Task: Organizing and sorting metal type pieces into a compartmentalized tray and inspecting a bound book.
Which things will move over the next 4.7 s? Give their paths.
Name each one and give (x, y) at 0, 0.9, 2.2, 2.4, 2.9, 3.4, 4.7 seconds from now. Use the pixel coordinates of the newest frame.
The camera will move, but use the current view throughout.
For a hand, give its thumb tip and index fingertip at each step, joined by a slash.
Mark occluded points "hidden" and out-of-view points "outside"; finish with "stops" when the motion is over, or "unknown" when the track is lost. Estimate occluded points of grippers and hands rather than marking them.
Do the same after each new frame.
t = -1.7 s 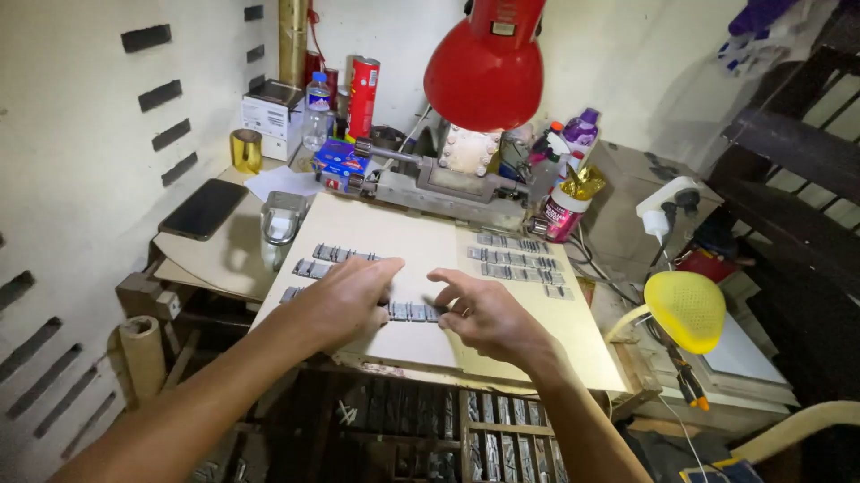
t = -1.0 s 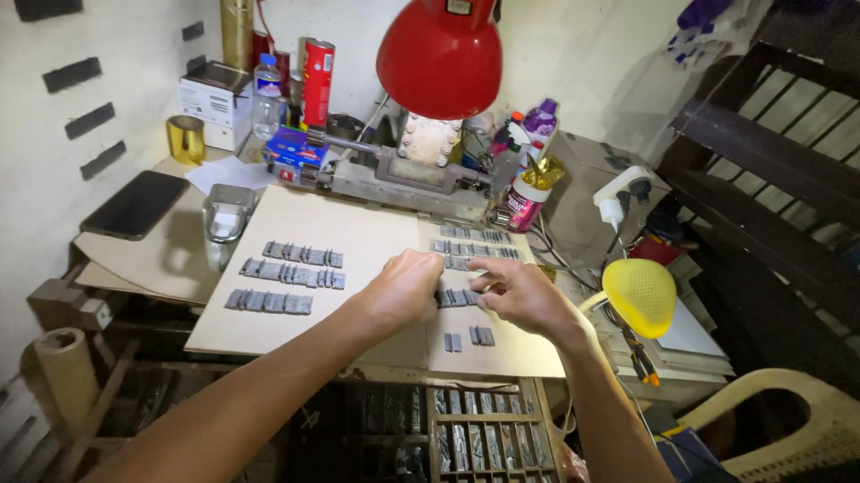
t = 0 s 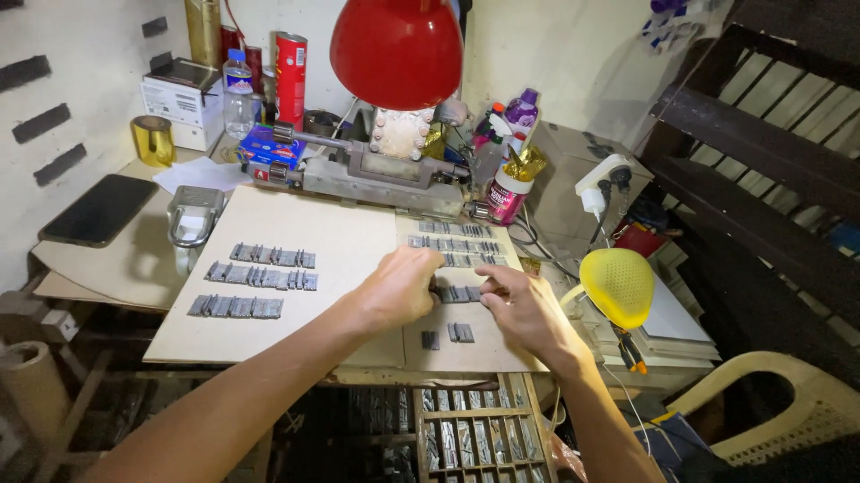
short row of metal type: (458, 294) (440, 273) stops
short row of wide metal type: (235, 307) (235, 307) (242, 314) (308, 321) (406, 302) (482, 299) (490, 293)
left hand: (434, 304)/(438, 287) (368, 285)/(399, 253) (193, 319)/(221, 294) (277, 330)/(290, 312) (383, 310)/(397, 291) (457, 303)/(469, 297) (194, 291)/(199, 248)
right hand: (480, 299)/(469, 273) (469, 279)/(466, 251) (290, 317)/(266, 294) (345, 326)/(325, 306) (431, 306)/(409, 278) (504, 305)/(491, 281) (517, 274)/(497, 256)

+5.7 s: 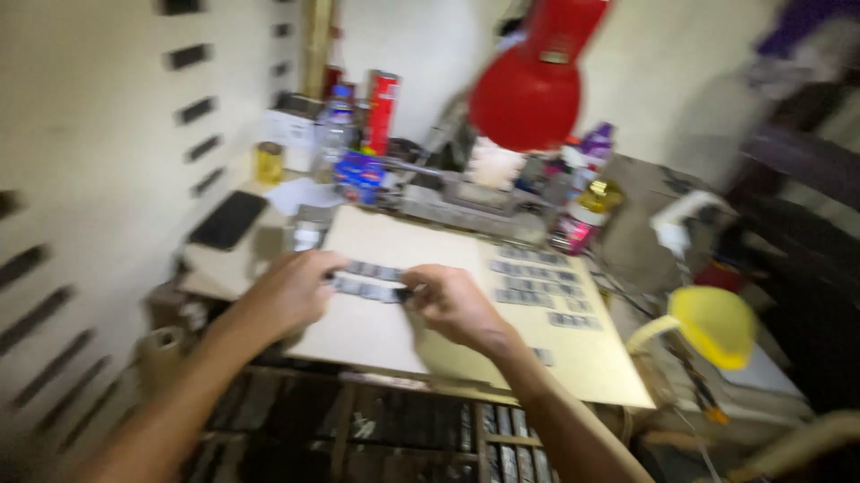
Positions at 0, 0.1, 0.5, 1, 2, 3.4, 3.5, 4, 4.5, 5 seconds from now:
long row of metal type: (368, 290) (378, 298) (467, 322) (535, 339) hidden (557, 345) stops
medium row of metal type: (372, 271) (372, 271) (372, 271) (372, 271) (372, 271) (512, 308) (514, 310) (526, 313) stops
left hand: (328, 283)/(344, 271) (339, 293)/(352, 286) (436, 320)/(448, 318) (496, 343)/(505, 348) (316, 276)/(359, 237) (483, 314)/(491, 311) (486, 315)/(493, 310) (497, 321)/(506, 312) (495, 322)/(513, 307) (484, 306)/(501, 290)
right hand: (410, 303)/(397, 289) (423, 309)/(408, 294) (509, 329)/(488, 311) (576, 343)/(553, 322) (474, 313)/(462, 288) (538, 304)/(516, 286) (539, 302)/(519, 285) (547, 307)/(528, 293) (547, 297)/(529, 289) (550, 291)/(529, 288)

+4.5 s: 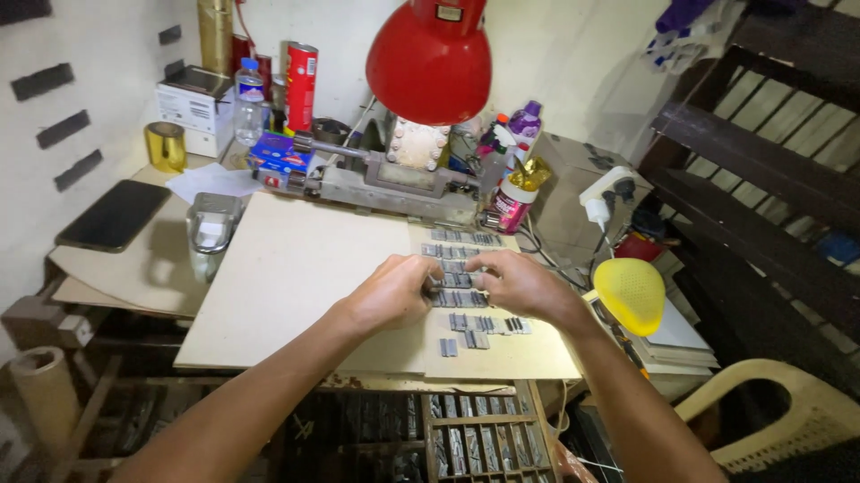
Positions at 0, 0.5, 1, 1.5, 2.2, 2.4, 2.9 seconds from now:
left hand: (427, 308)/(445, 292) (415, 293)/(432, 275) (389, 302)/(402, 298) (414, 303)/(444, 298) (485, 311)/(489, 316) (482, 313)/(493, 312) (425, 356)/(463, 328)
right hand: (477, 279)/(460, 272) (480, 273)/(460, 271) (540, 306)/(528, 294) (547, 301)/(534, 291) (547, 301)/(532, 293) (548, 303)/(532, 292) (569, 346)/(544, 338)

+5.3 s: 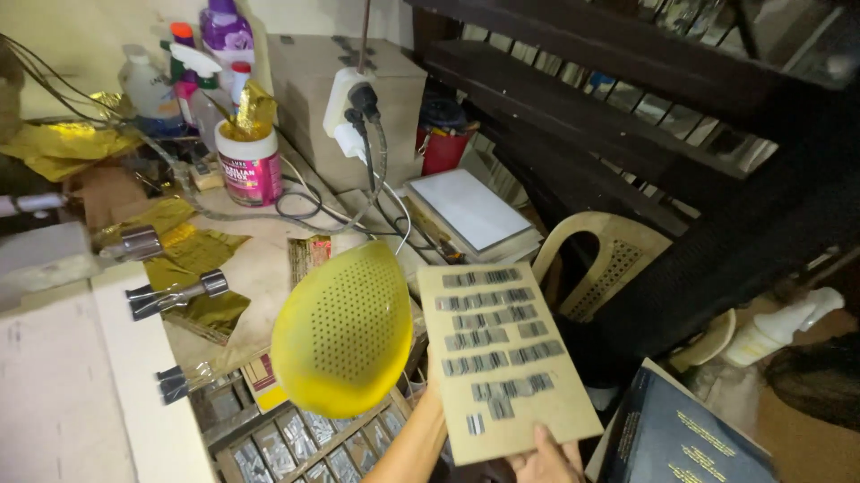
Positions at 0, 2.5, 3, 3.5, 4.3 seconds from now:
small tan cardboard sheet: (500, 357) hidden (440, 334) stops
large cream cardboard sheet: (54, 396) (54, 396) outside outside outside
right hand: (537, 428)/(557, 391) (510, 238)/(514, 236) (393, 431)/(377, 443) (352, 439)/(343, 450) outside

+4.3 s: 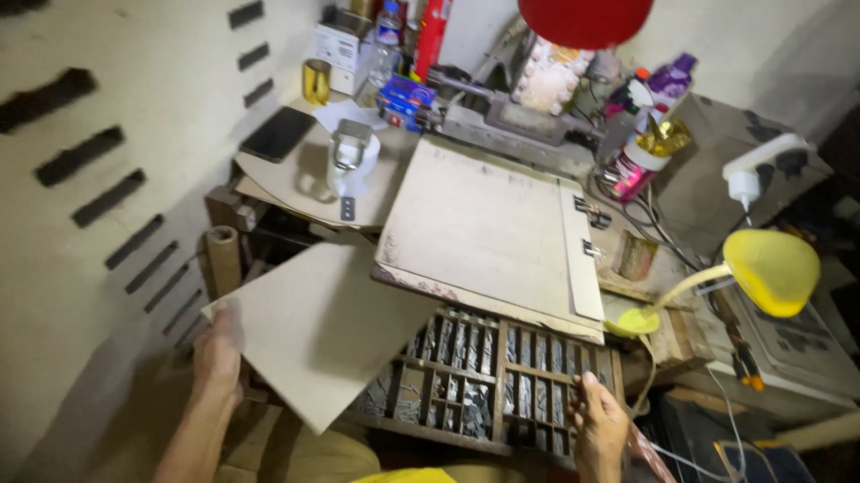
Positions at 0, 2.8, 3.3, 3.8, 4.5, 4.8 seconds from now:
left hand: (228, 301)/(249, 318) (304, 148)/(292, 116) (290, 138)/(279, 108) (291, 165)/(265, 137) (270, 345)/(265, 327) (265, 348)/(264, 330)

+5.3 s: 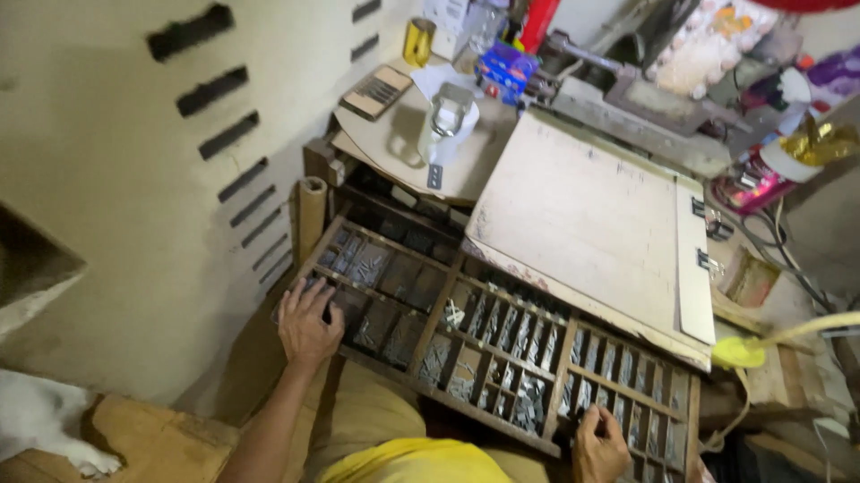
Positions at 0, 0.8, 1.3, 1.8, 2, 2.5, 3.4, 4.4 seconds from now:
left hand: (332, 306)/(333, 290) (429, 315)/(437, 302) (456, 314)/(448, 321) (460, 286)/(446, 298) (453, 306)/(457, 310) (460, 319)/(460, 310) (472, 300)/(447, 329) (461, 387)/(447, 388)

